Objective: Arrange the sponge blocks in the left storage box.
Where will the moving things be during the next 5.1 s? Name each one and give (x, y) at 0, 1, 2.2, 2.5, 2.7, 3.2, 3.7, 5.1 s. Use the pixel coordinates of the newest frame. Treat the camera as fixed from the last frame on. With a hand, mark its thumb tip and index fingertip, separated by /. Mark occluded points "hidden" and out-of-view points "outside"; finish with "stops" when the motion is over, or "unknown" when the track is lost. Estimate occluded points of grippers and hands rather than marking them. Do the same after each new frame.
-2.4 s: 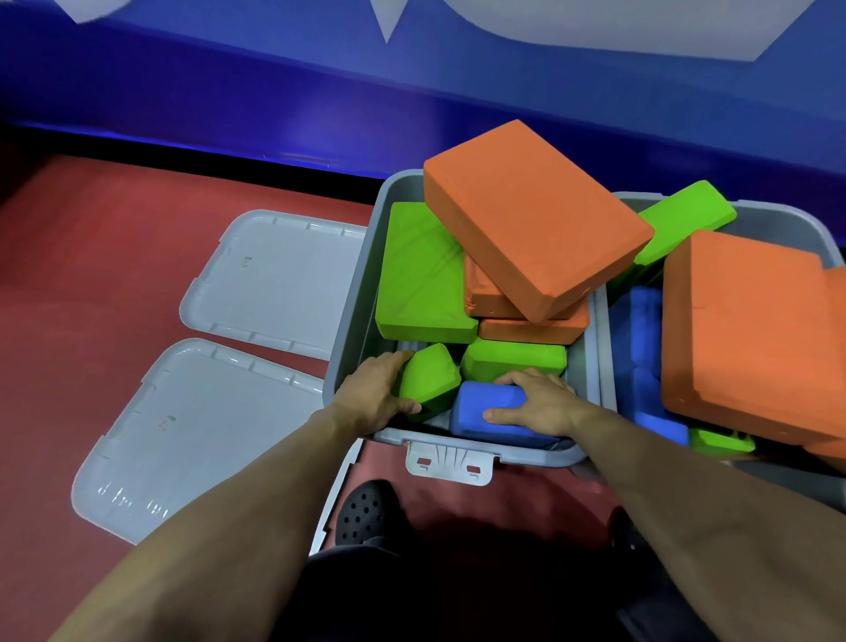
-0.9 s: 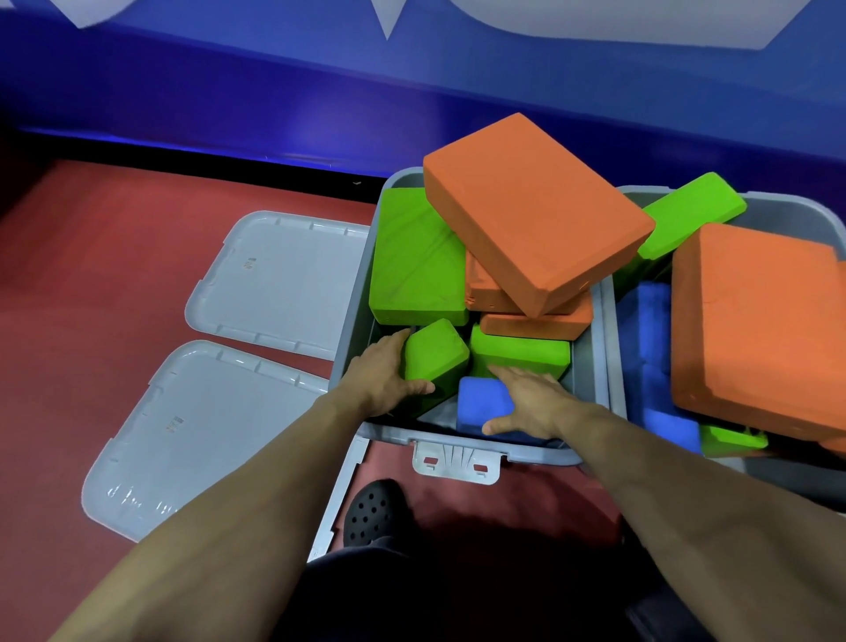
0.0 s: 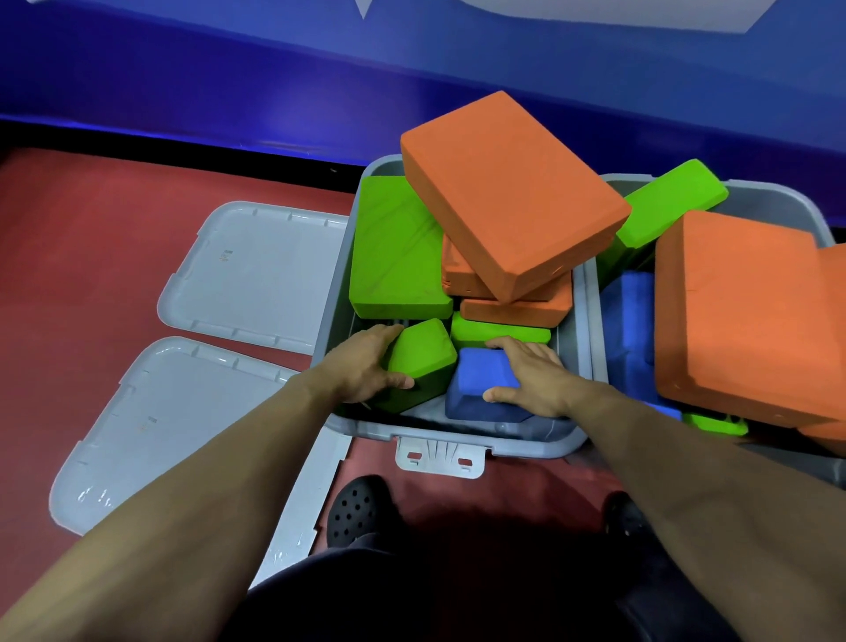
green sponge block: (419, 360) (397, 373) (392, 321) (387, 331) (390, 338) (393, 339) (409, 344) (421, 369)
blue sponge block: (486, 384) (482, 403) (482, 403) (482, 403) (482, 403) (482, 403) (481, 384) (491, 380)
left hand: (415, 382)/(403, 322) (357, 343)/(351, 317) (383, 349)/(350, 278) (365, 357)/(343, 273) (361, 357)/(346, 276) (368, 348)/(346, 291) (413, 370)/(400, 292) (416, 399)/(414, 330)
right hand: (484, 390)/(486, 343) (418, 390)/(397, 329) (413, 341)/(419, 255) (401, 350)/(422, 264) (403, 350)/(426, 273) (407, 362)/(418, 284) (482, 406)/(484, 343) (490, 383)/(490, 330)

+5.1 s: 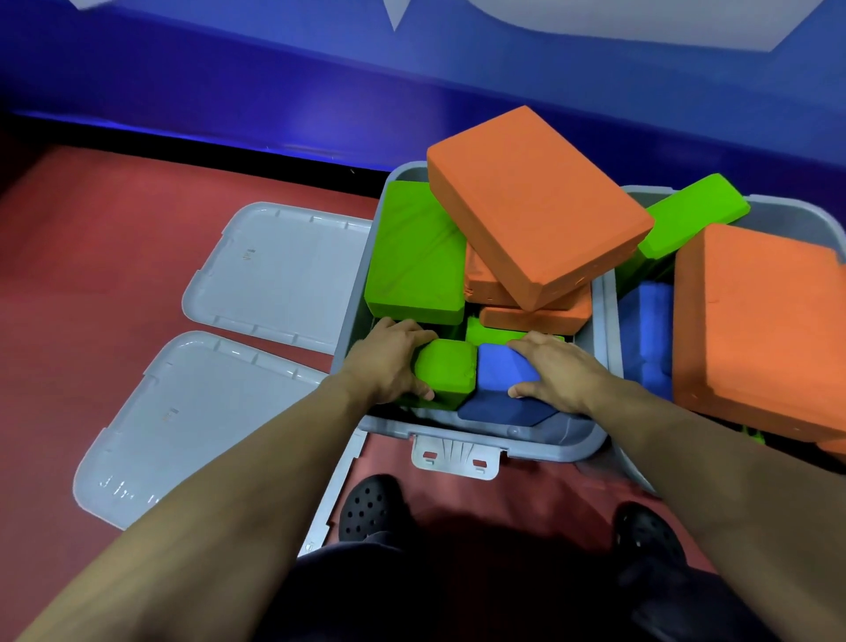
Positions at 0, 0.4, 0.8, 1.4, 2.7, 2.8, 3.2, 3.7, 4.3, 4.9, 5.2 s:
green sponge block: (439, 371) (437, 370) (432, 373) (420, 373) stops
large orange sponge block: (537, 205) (537, 205) (537, 205) (537, 205) (389, 169) (386, 176) (369, 191) (339, 192) (325, 200) (245, 149) (309, 161)
orange sponge block: (488, 282) (488, 282) (488, 282) (488, 282) (529, 223) (528, 225) (550, 199) (527, 254) stops
large green streaked sponge block: (416, 252) (416, 252) (416, 252) (416, 252) (416, 252) (416, 252) (416, 252) (416, 252) (424, 213) (468, 132) (531, 147)
left hand: (434, 399)/(434, 332) (429, 391)/(429, 331) (429, 389)/(425, 327) (441, 253)/(441, 290) (388, 202)/(386, 228) (381, 205)/(380, 230) (361, 208)/(363, 237) (347, 207)/(349, 238) (325, 218)/(333, 246) (249, 188)/(265, 223) (295, 181)/(275, 221)
right hand: (506, 386)/(508, 335) (499, 387)/(502, 338) (490, 389)/(496, 341) (560, 257)/(563, 284) (545, 255)/(561, 283) (548, 259)/(566, 281) (567, 241)/(569, 262) (450, 284)/(463, 316) (431, 279)/(446, 303) (524, 182)/(526, 214) (581, 191)/(578, 222)

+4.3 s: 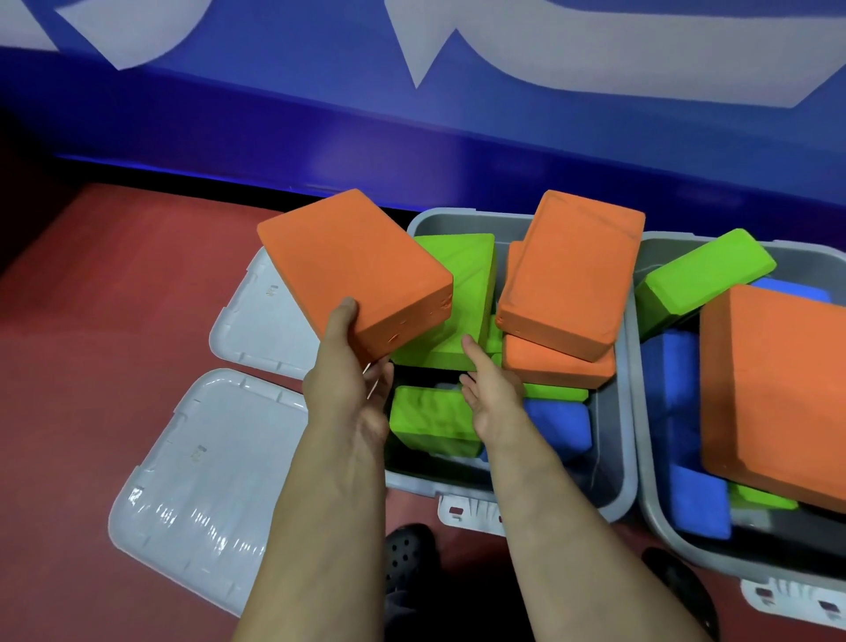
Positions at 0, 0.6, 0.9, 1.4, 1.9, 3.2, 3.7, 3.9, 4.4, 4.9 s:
blue sponge block: (558, 429) (558, 429) (558, 429) (558, 429) (558, 429) (558, 429) (558, 429) (558, 429) (558, 429) (517, 430)
large orange sponge block: (356, 271) (285, 238) (343, 244) (370, 257) (387, 275) hidden hidden hidden (376, 278) (401, 298)
large green streaked sponge block: (456, 299) (499, 228) (557, 229) (596, 223) stops
green sponge block: hidden (445, 324) (445, 324) (445, 324) (445, 324) (437, 284) (445, 265) (445, 268) (471, 288) (471, 288)
left hand: (359, 300)/(365, 319) (293, 286)/(305, 312) (335, 279)/(313, 305) (366, 284)/(321, 303) (371, 288)/(311, 308) unknown
right hand: (457, 339)/(471, 361) (551, 265)/(551, 287) (607, 270)/(603, 291) (627, 265)/(621, 297) (527, 323)/(547, 367) (430, 308)/(444, 262) (438, 280)/(460, 246) (433, 280)/(454, 250) (474, 379)/(494, 351) (504, 453)/(534, 402)

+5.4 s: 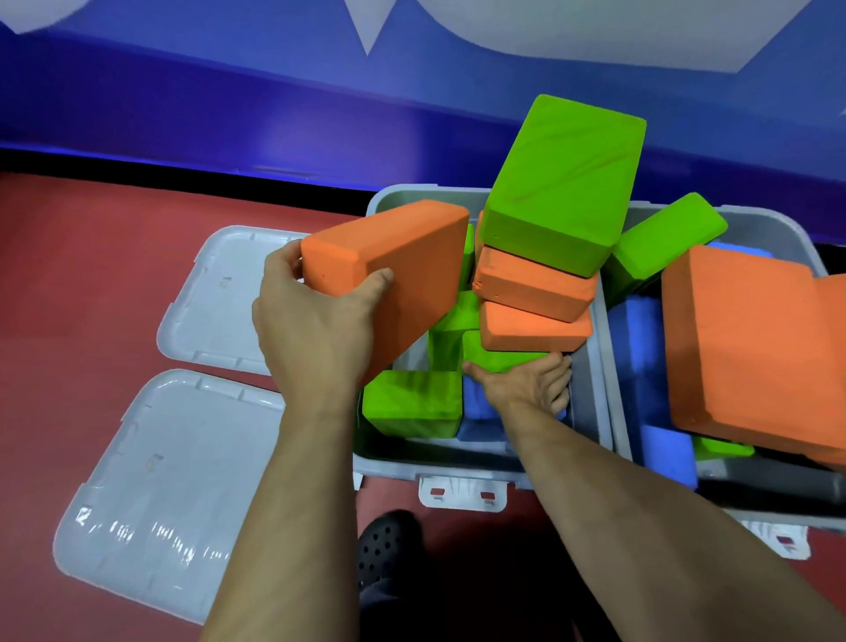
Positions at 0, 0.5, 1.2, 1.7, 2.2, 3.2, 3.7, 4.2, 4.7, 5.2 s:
large orange sponge block: (390, 275) (380, 292) (410, 326) (391, 335) (400, 329) (425, 344) (438, 344) (507, 336) (507, 336) hidden
orange sponge block: (533, 283) (533, 283) (533, 283) (533, 283) (533, 283) (533, 283) (533, 283) (535, 288) (515, 289) (405, 424)
large green streaked sponge block: (564, 184) (564, 184) (564, 184) (564, 184) (564, 184) (564, 184) (564, 184) (561, 189) (530, 180) (392, 318)
left hand: (387, 263)/(307, 239) (387, 288)/(310, 235) (420, 342)/(423, 255) (448, 350)/(443, 285) (398, 351)/(376, 328) (452, 352)/(427, 319) (445, 317)/(412, 294) (521, 201)/(472, 219) (502, 215)/(471, 225) (361, 356)/(344, 369)
right hand: (462, 358)/(558, 357) (464, 354)/(569, 359) (479, 356)/(500, 356) (433, 299)/(429, 328) (437, 323)/(443, 338) (465, 367)/(483, 320) (487, 344)/(509, 307) (541, 278)/(610, 263) (550, 244)/(578, 236) (425, 351)/(461, 356)

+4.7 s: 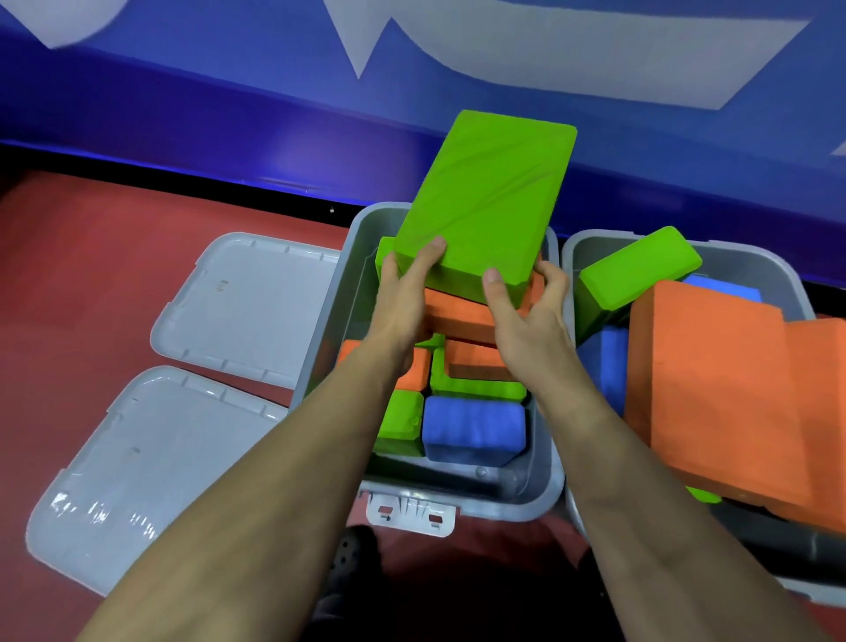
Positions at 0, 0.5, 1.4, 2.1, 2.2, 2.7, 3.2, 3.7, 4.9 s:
orange sponge block: (469, 311) (346, 433) (384, 409) stops
large green streaked sponge block: (486, 205) (325, 337) (310, 296) (317, 267) (317, 264) (293, 238) (307, 228) (306, 221) (247, 237)
orange sponge block: (477, 360) (477, 360) (477, 360) (496, 301) (496, 300) (488, 348) (506, 415) (496, 402) (496, 402)
left hand: (447, 238)/(428, 245) (290, 366)/(281, 378) (300, 322)/(305, 333) (302, 293)/(312, 300) (303, 289)/(312, 298) (284, 267)/(292, 281) (299, 263)/(301, 275) (296, 257)/(298, 264) (235, 271)/(242, 276)
right hand: (490, 269)/(528, 262) (351, 366)/(398, 374) (403, 299)/(405, 327) (497, 333)/(545, 364) (490, 337)/(542, 354) (485, 386)/(536, 382) (532, 459)/(582, 478) (479, 298)/(513, 305) (401, 335)/(421, 310)

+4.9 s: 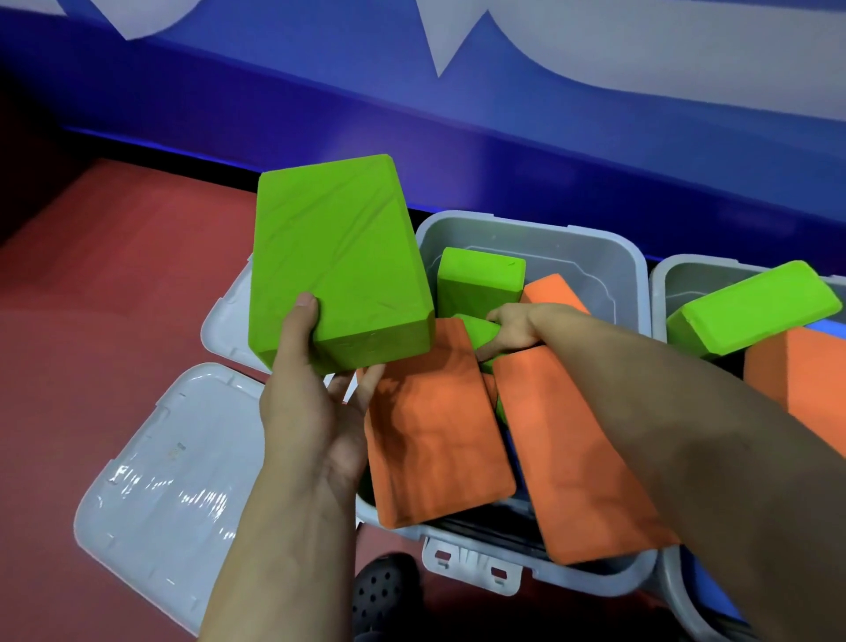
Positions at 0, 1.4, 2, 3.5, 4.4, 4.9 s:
large green streaked sponge block: (340, 261) (384, 239) (385, 240) (433, 256) (419, 263) (428, 261)
orange sponge block: (575, 457) (600, 455) (551, 262) (549, 273) stops
green sponge block: (560, 432) (560, 432) (560, 432) (553, 423) (547, 414) (547, 414)
green sponge block: (478, 335) (495, 351) (495, 351) (495, 351) (498, 356) (508, 367)
orange sponge block: (554, 294) (554, 294) (554, 294) (554, 294) (554, 294) (565, 354)
left hand: (320, 297)/(321, 298) (363, 280)/(367, 285) (362, 281)/(369, 288) (410, 285)/(417, 294) (401, 289)/(401, 291) (410, 287)/(411, 292)
right hand: (468, 360)/(485, 330) (565, 391)/(593, 334) (605, 254)/(620, 283) (525, 398)/(534, 391) (474, 366)/(484, 341) (550, 340)/(608, 331)

